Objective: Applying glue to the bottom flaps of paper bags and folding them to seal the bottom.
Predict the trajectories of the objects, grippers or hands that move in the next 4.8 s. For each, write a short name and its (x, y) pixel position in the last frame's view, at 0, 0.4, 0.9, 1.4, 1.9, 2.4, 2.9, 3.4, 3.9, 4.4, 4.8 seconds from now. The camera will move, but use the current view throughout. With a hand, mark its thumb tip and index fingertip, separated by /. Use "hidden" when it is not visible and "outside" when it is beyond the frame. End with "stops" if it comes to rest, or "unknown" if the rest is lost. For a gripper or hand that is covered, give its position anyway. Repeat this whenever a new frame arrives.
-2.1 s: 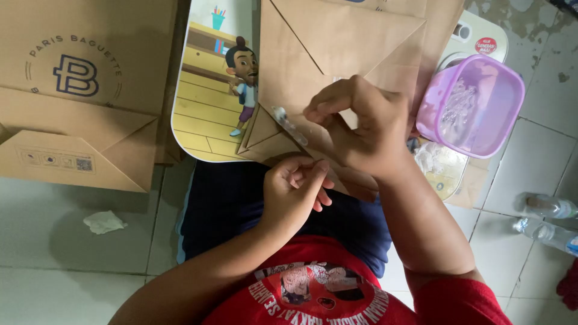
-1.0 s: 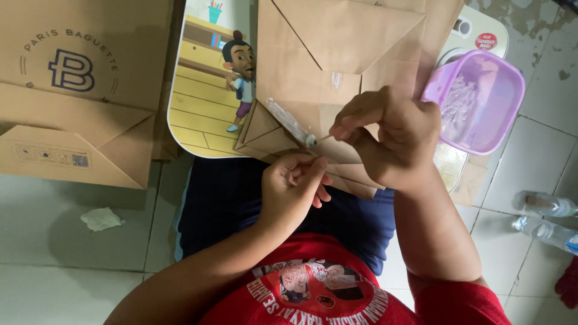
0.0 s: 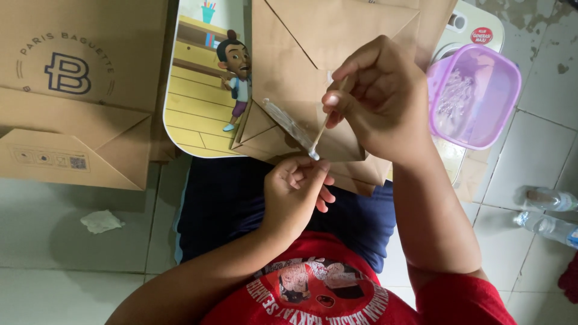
wooden glue applicator stick: (327, 117) (332, 108) (323, 134) (331, 137) (280, 100) (271, 94) (297, 109) (292, 111) (326, 134) (385, 147) (368, 151)
right hand: (324, 94)/(343, 81) (334, 82)/(354, 75) (336, 110)/(343, 108) (345, 109)/(360, 108) (297, 75)/(297, 80) (298, 76)/(282, 72) (314, 79)/(304, 75) (309, 94)/(311, 103) (338, 123)/(358, 123) (424, 140)/(432, 149) (406, 147)/(415, 154)

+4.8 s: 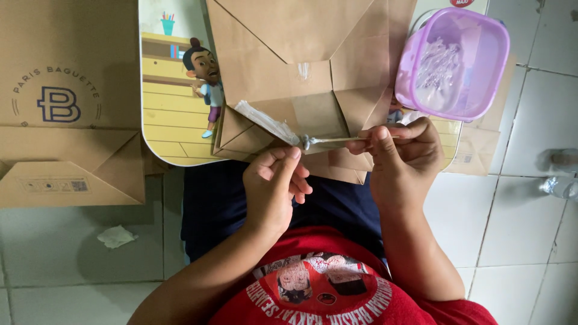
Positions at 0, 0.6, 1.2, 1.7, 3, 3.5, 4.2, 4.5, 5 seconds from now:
wooden glue applicator stick: (345, 139) (340, 148) (337, 170) (356, 176) (328, 167) (347, 158) (335, 166) (340, 164) (331, 169)
right hand: (381, 129)/(394, 136) (364, 143)/(391, 153) (341, 198)/(354, 223) (371, 209)/(384, 234) (342, 188)/(331, 190) (366, 168)/(365, 167) (344, 201)/(344, 187) (346, 195)/(346, 193) (343, 202)/(343, 193)

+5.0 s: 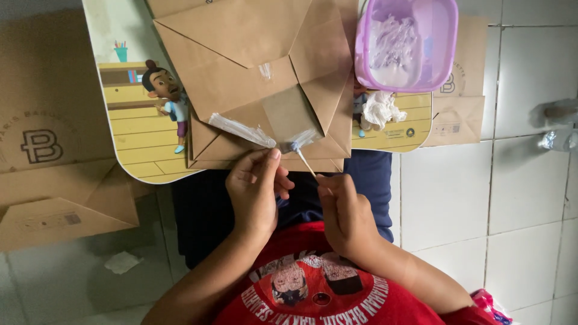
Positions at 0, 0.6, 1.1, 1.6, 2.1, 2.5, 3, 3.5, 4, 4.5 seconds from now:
wooden glue applicator stick: (306, 162) (298, 164) (323, 153) (311, 160) (434, 90) (425, 32) (395, 45) (396, 45) (441, 54) (338, 113)
brown Paris Baguette paper bag: (262, 62) (263, 62) (263, 63) (263, 63) (261, 62) (257, 58) (256, 56) (255, 54) (245, 52) (245, 59)
left hand: (277, 152)/(278, 157) (277, 151)/(278, 158) (278, 152)/(279, 157) (278, 152)/(278, 159) (270, 154)/(271, 160) (263, 156)/(265, 162) (264, 159)/(266, 164) (257, 158)/(260, 165) (244, 158)/(243, 166) (246, 160)/(247, 167)
right hand: (324, 193)/(322, 183) (315, 191)/(311, 185) (341, 178)/(335, 172) (321, 190)/(317, 180) (458, 120)/(452, 121) (445, 35)/(446, 46) (419, 24)/(407, 32) (418, 21)/(408, 33) (521, 17)/(484, 43) (368, 98)/(353, 114)

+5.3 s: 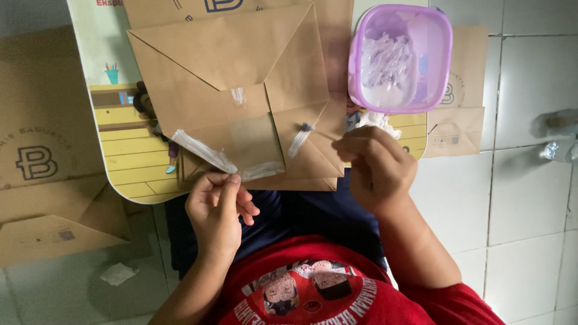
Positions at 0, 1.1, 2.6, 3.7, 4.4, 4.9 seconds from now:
wooden glue applicator stick: (323, 135) (338, 118) (316, 146) (387, 79) stops
brown Paris Baguette paper bag: (234, 79) (234, 78) (235, 79) (238, 86) (235, 95) (230, 97)
crumpled white tissue wad: (377, 124) (377, 124) (377, 124) (372, 124) (221, 168) (183, 178)
left hand: (237, 178)/(238, 185) (237, 178)/(238, 184) (236, 178)/(236, 186) (267, 161)/(274, 146) (212, 201)/(219, 187) (201, 204)/(207, 191)
right hand: (352, 137)/(338, 157) (362, 140)/(351, 143) (346, 148)/(330, 162) (352, 145)/(364, 122) (223, 179)/(221, 168) (197, 188)/(193, 181)

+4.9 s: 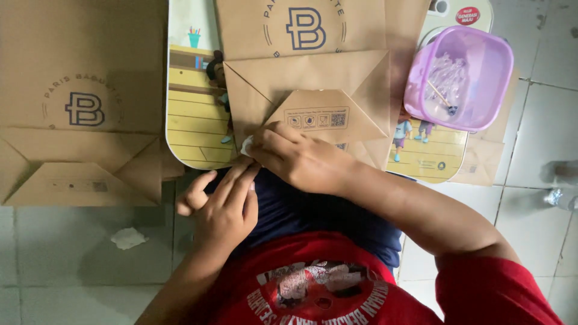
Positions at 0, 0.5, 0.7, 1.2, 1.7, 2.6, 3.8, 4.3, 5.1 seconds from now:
crumpled white tissue wad: (250, 146) (258, 140) (251, 145) (267, 134) (281, 117) (272, 126) (256, 139) (286, 131) (292, 88)
left hand: (250, 177)/(260, 166) (240, 186)/(254, 170) (247, 187)/(257, 168) (252, 185)/(256, 161) (253, 187)/(259, 163) (261, 179)/(264, 148) (257, 176)/(256, 155) (257, 174)/(261, 147) (257, 173)/(259, 149)
right hand: (260, 159)/(257, 152) (265, 148)/(264, 146) (251, 151)/(250, 150) (266, 140)/(266, 138) (272, 126)/(274, 122) (270, 135)/(265, 130) (257, 157)/(261, 138) (292, 133)/(292, 127) (291, 96)/(294, 95)

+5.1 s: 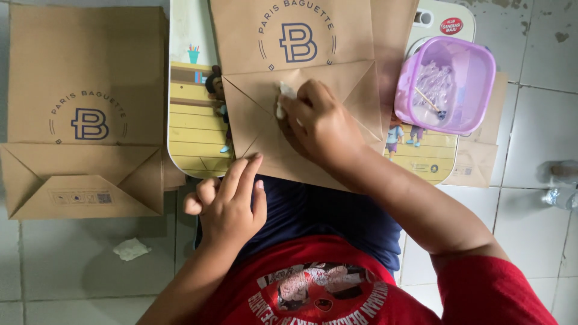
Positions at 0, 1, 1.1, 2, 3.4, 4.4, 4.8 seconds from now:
brown Paris Baguette paper bag: (300, 87) (299, 83) (298, 83) (297, 84) (301, 76) (302, 73) (298, 73)
crumpled white tissue wad: (285, 99) (296, 89) (309, 84) (331, 48) (363, 124) (340, 111) (331, 92)
left hand: (255, 181)/(256, 158) (284, 151)/(276, 126) (285, 152)/(277, 125) (288, 154)/(275, 117) (322, 168)/(338, 132) (334, 178)/(316, 126) (328, 179)/(316, 129)
right hand: (285, 107)/(288, 106) (297, 112)/(295, 111) (301, 105)/(306, 101) (335, 87)/(334, 94) (352, 143)/(352, 131) (323, 127)/(322, 123) (327, 100)/(326, 98)

